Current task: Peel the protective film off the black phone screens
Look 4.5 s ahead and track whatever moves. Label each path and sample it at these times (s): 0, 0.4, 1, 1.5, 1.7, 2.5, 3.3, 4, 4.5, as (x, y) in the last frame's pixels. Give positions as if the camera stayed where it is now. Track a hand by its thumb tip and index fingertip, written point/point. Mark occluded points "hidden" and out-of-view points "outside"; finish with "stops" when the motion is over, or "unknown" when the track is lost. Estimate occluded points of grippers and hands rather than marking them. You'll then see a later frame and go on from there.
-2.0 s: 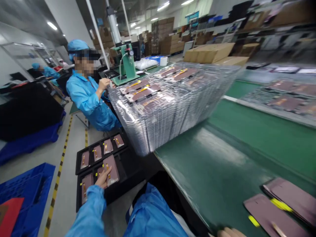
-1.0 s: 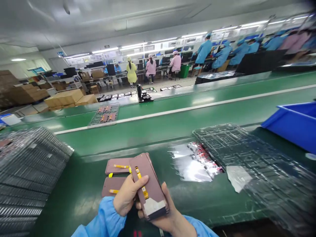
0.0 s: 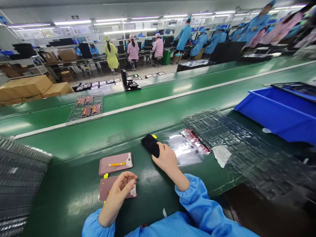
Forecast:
black phone screen with pink back: (152, 146) (152, 146) (147, 151) (130, 170) (134, 164) (138, 161) (132, 158) (135, 160) (132, 159)
left hand: (134, 179)/(134, 177) (137, 178)/(138, 177) (135, 175)/(137, 167) (125, 169)/(125, 162) (128, 170)/(131, 163) (136, 178)/(139, 177) (131, 173)/(133, 177) (133, 177)/(137, 177) (132, 175)/(133, 177)
right hand: (155, 154)/(158, 144) (153, 154)/(157, 144) (147, 160)/(151, 147) (135, 164)/(133, 162) (138, 160)/(138, 161) (153, 146)/(152, 148) (144, 218)/(152, 222) (146, 153)/(148, 143) (132, 187)/(133, 192)

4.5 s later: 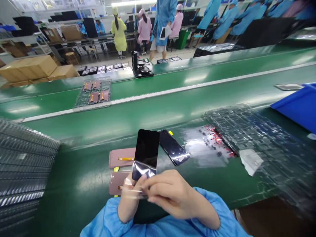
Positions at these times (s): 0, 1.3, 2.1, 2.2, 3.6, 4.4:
black phone screen with pink back: (146, 155) (141, 153) (138, 152) (138, 152) (141, 154) (151, 161)
left hand: (148, 175)/(148, 176) (144, 175)/(148, 174) (143, 172)/(146, 167) (143, 172)/(146, 168) (146, 176)/(148, 174) (149, 180)/(151, 177)
right hand: (154, 194)/(154, 199) (176, 196)/(173, 203) (145, 227)/(142, 223) (145, 228)/(141, 224) (165, 191)/(160, 188) (162, 156)/(166, 138)

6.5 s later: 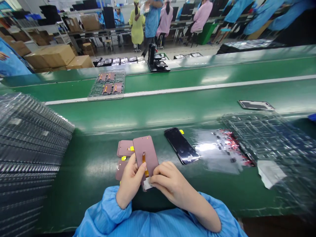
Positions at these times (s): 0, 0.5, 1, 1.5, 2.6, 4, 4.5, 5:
black phone screen with pink back: (147, 161) (147, 163) (146, 163) (147, 163) (134, 156) hidden (86, 146) (85, 151)
left hand: (148, 162)/(145, 152) (150, 162)/(146, 154) (147, 161)/(144, 152) (148, 162)/(144, 153) (135, 155)/(130, 145) unknown
right hand: (154, 181)/(152, 184) (151, 181)/(152, 186) (151, 184)/(152, 189) (151, 182)/(150, 187) (210, 146)/(208, 148) (201, 144)/(201, 144) (185, 144)/(187, 144) (192, 143)/(192, 143)

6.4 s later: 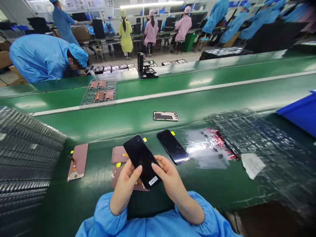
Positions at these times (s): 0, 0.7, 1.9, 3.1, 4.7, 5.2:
black phone screen with pink back: (143, 161) (136, 166) (129, 163) (126, 163) (77, 168) (92, 174)
left hand: (141, 166)/(140, 154) (134, 162)/(137, 153) (129, 166)/(129, 156) (128, 168)/(127, 159) (74, 165)/(73, 158) (88, 169)/(86, 162)
right hand: (153, 163)/(151, 160) (159, 168)/(155, 166) (152, 174)/(149, 176) (151, 173)/(149, 174) unknown

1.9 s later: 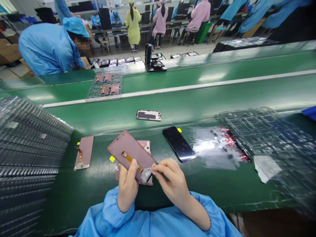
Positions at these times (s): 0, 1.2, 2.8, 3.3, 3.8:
black phone screen with pink back: (133, 157) (130, 157) (83, 158) (97, 165) (102, 163)
left hand: (134, 160)/(134, 150) (132, 162)/(132, 153) (80, 156)/(79, 149) (93, 160)/(91, 154) (95, 130)/(94, 121)

